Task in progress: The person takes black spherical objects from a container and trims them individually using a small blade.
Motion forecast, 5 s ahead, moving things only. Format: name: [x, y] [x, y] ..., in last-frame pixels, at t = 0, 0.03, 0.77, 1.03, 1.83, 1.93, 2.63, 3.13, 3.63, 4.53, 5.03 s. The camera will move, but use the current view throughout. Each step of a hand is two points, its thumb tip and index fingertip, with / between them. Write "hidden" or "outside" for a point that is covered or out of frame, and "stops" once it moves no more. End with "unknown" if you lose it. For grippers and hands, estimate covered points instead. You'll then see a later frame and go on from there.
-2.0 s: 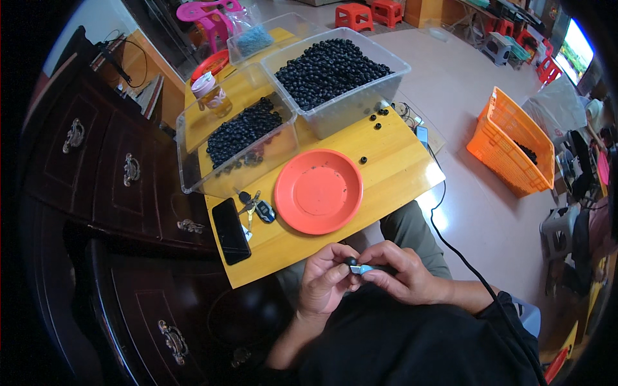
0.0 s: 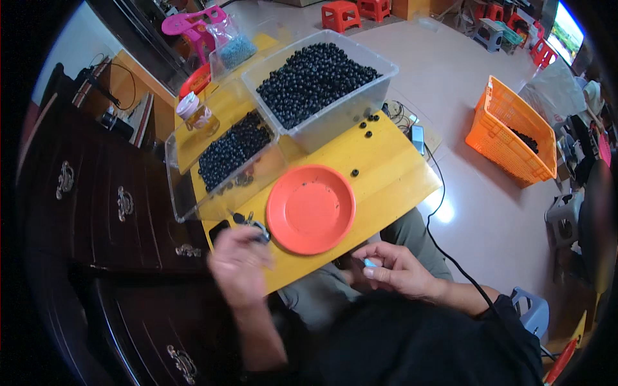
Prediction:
small blade with light blue handle: [370, 263] [372, 262] [389, 228] [393, 221] [357, 272] [355, 277] [350, 298] [354, 289] [355, 299] [357, 288] [374, 252]
small black ball: hidden hidden hidden [327, 75] [320, 273] [323, 279] [335, 290] [341, 294] [340, 291] [344, 293] hidden
left hand: [268, 248]/[266, 236] [239, 227]/[233, 215] [333, 86]/[337, 83] [330, 80]/[330, 78] [315, 277]/[320, 268] [316, 284]/[322, 274] [325, 291]/[335, 279] [329, 295]/[341, 286] [327, 291]/[340, 283] [333, 291]/[343, 282] [212, 148]/[199, 133]
right hand: [364, 274]/[355, 262] [366, 271]/[356, 260] [387, 231]/[379, 227] [392, 225]/[385, 222] [359, 278]/[353, 268] [357, 285]/[352, 272] [353, 304]/[340, 284] [359, 300]/[342, 280] [360, 308]/[338, 282] [363, 293]/[343, 275] [370, 262]/[359, 256]

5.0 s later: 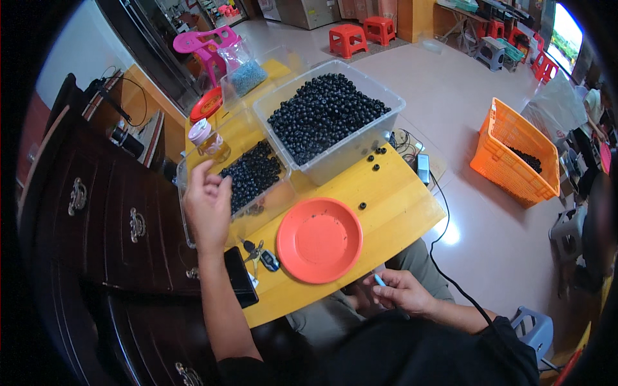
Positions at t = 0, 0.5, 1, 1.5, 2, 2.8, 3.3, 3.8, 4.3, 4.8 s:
small blade with light blue handle: [380, 281] [390, 270] [399, 267] [392, 255] [370, 300] [358, 313] [355, 317] [353, 319] stops
small black ball: hidden hidden hidden [350, 258] [338, 303] [338, 307] [342, 308] [339, 308] [340, 312] [339, 317]
left hand: [229, 180]/[217, 165] [332, 129]/[332, 123] [335, 127]/[334, 125] [347, 260]/[354, 252] [334, 308]/[343, 298] [335, 312]/[340, 298] [337, 313]/[342, 298] [336, 314]/[342, 300] [337, 317]/[337, 306] [338, 322]/[336, 311]
right hand: [375, 290]/[365, 284] [386, 275]/[378, 273] [394, 272]/[387, 272] [387, 262]/[375, 262] [356, 307]/[350, 290] [361, 319]/[360, 306] [359, 323]/[354, 311] [357, 324]/[350, 310] [359, 327]/[349, 313] [358, 329]/[348, 316]

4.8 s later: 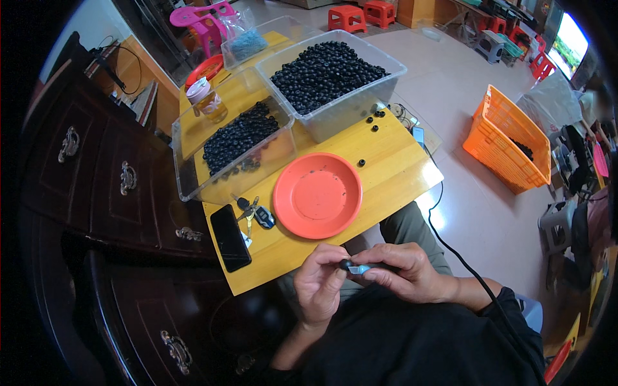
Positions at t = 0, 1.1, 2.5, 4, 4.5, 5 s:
small blade with light blue handle: [363, 269] [373, 254] [397, 230] [386, 246] [382, 259] [369, 267]
small black ball: hidden hidden hidden [364, 253] [366, 263] [351, 267]
left hand: [345, 270]/[343, 257] [354, 273]/[350, 260] [327, 84]/[331, 82] [362, 258]/[364, 245] [354, 261]/[363, 252] [347, 269]/[355, 262]
right hand: [368, 277]/[356, 261] [365, 265]/[360, 262] [391, 234]/[388, 237] [375, 255]/[371, 247] [369, 279]/[362, 258] [377, 272]/[364, 254]

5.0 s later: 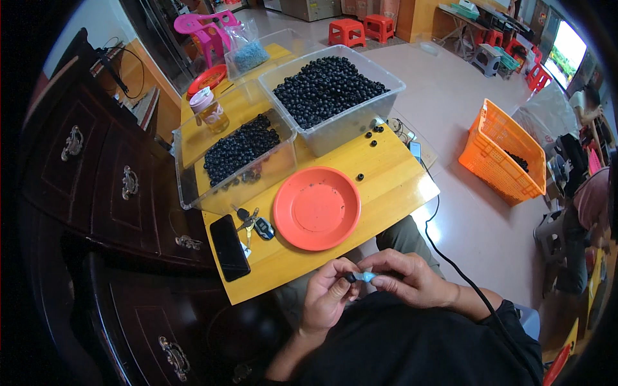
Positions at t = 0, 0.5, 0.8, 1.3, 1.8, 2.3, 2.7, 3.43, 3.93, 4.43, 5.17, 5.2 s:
small blade with light blue handle: [368, 277] [369, 285] [370, 284] [368, 285] [370, 289] [367, 291] [362, 289] [373, 266] [373, 273] stops
left hand: [347, 279]/[355, 273] [351, 282]/[355, 274] [353, 283]/[356, 275] [354, 287]/[359, 278] [351, 286]/[357, 279] [352, 285]/[359, 281] [349, 283]/[356, 279] [351, 281]/[354, 274] [354, 269]/[360, 265] [360, 275]/[363, 270] stops
right hand: [376, 282]/[363, 265] [379, 291]/[362, 274] [379, 292]/[362, 275] [378, 292]/[362, 278] [379, 296]/[360, 279] [377, 297]/[359, 281] [372, 291]/[359, 278] [362, 280]/[349, 265] [377, 281]/[366, 264] [378, 282]/[367, 268] stops

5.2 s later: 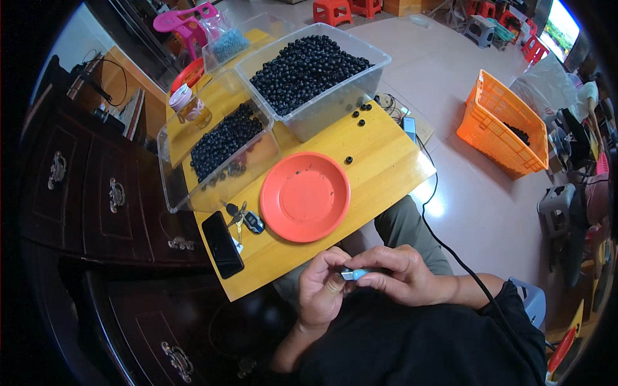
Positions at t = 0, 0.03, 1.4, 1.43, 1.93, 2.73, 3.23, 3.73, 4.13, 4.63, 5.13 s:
small blade with light blue handle: [358, 275] [359, 271] [382, 231] [381, 233] [378, 261] [381, 253] [376, 236] [380, 227] [389, 216] [404, 214] [360, 241]
small black ball: [345, 271] [345, 273] [361, 227] [362, 229] [362, 259] [362, 271] [340, 248] hidden hidden hidden hidden
small black ball: hidden hidden hidden hidden hidden hidden hidden hidden hidden [347, 129] [344, 252]
left hand: [343, 274]/[350, 265] [345, 275]/[350, 266] [355, 226]/[363, 226] [356, 228]/[365, 228] [354, 257]/[368, 255] [355, 271]/[365, 268] [328, 248]/[335, 238] [305, 73]/[305, 67] [344, 77]/[343, 72] [348, 134]/[340, 114] [349, 259]/[338, 239]
right hand: [363, 284]/[351, 267] [363, 283]/[351, 268] [386, 239]/[379, 218] [386, 241]/[378, 219] [383, 271]/[372, 250] [387, 257]/[369, 251] [368, 247]/[356, 233] [376, 231]/[369, 229] [384, 219]/[378, 218] [395, 218]/[388, 213] [356, 243]/[351, 252]

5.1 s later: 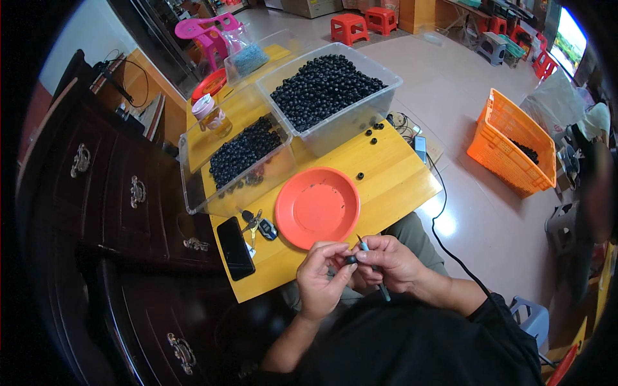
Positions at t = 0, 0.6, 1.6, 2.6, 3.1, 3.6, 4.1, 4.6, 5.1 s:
small blade with light blue handle: [366, 250] [363, 253] [361, 277] [370, 264] [371, 249] [381, 239] [389, 227] [407, 219] [373, 275]
small black ball: [351, 260] [349, 257] [348, 272] [351, 275] [348, 262] hidden hidden hidden hidden
small black ball: hidden hidden hidden hidden hidden hidden hidden [362, 180] [350, 268]
left hand: [355, 266]/[346, 247] [352, 261]/[350, 251] [347, 278]/[342, 267] [353, 279]/[347, 270] [342, 266]/[339, 255] [270, 107]/[268, 99] [356, 98]/[353, 93] [357, 182]/[358, 170] [346, 271]/[347, 262]
right hand: [361, 252]/[357, 260] [357, 257]/[355, 262] [365, 284]/[357, 268] [360, 271]/[352, 255] [371, 253]/[360, 248] [384, 242]/[376, 244] [394, 227]/[388, 232] [407, 225]/[401, 219] [376, 281]/[366, 258]

